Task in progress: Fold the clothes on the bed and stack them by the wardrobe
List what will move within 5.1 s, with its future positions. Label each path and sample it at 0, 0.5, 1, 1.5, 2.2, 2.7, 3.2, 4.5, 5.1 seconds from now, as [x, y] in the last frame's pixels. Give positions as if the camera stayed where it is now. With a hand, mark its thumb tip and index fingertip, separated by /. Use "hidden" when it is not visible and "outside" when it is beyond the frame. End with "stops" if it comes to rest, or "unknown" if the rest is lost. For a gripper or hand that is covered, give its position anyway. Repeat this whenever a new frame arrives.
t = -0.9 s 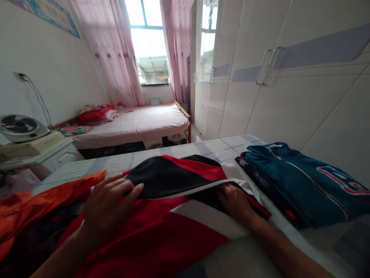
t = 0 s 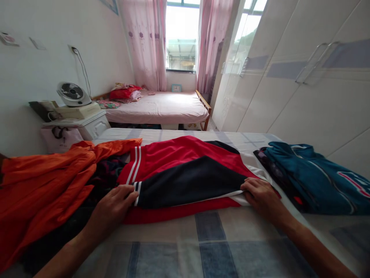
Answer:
red, black and white track jacket: [185, 179] [187, 176] [187, 180] [186, 177] [188, 186] [184, 183] [185, 184] [186, 186] [186, 187]
left hand: [130, 197]/[139, 195] [148, 200]/[156, 180] [150, 149]/[150, 141] [148, 141]/[150, 141] [147, 176]/[151, 169] [150, 178]/[151, 166] [150, 178]/[150, 167] [145, 172]/[146, 162] [180, 182]/[183, 165]
right hand: [248, 189]/[243, 189] [232, 184]/[225, 173] [223, 141]/[224, 139] [224, 134]/[223, 132] [218, 149]/[216, 143] [210, 142]/[209, 143] [225, 149]/[216, 144] [241, 170]/[229, 160] [245, 164]/[236, 157]

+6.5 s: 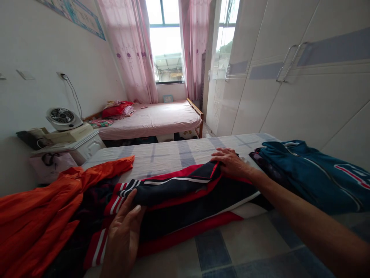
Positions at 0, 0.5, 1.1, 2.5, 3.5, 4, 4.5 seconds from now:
right hand: [222, 164]/[211, 161] [227, 160]/[220, 162] [217, 152]/[220, 155] [224, 150]/[223, 151] [249, 168]/[248, 162] [259, 174]/[259, 179] [257, 171]/[255, 171]

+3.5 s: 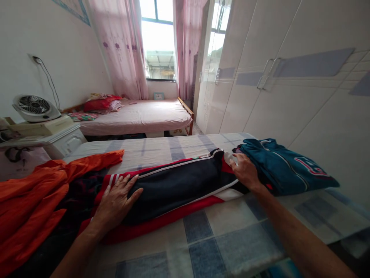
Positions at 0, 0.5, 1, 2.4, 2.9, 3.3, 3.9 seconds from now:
red, black and white track jacket: [176, 192] [176, 187] [175, 187] [157, 180] [167, 189] [164, 185] [224, 147]
left hand: [141, 192]/[140, 181] [179, 196]/[178, 183] [201, 185]/[197, 175] [122, 192]/[124, 183] [142, 190]/[143, 186] [145, 190]/[145, 186] [187, 195]/[195, 196]
right hand: [230, 160]/[230, 155] [238, 166]/[238, 169] [236, 161]/[235, 162] [171, 162]/[169, 156] [197, 190]/[196, 186] [187, 180]/[181, 176] [243, 132]/[242, 126]

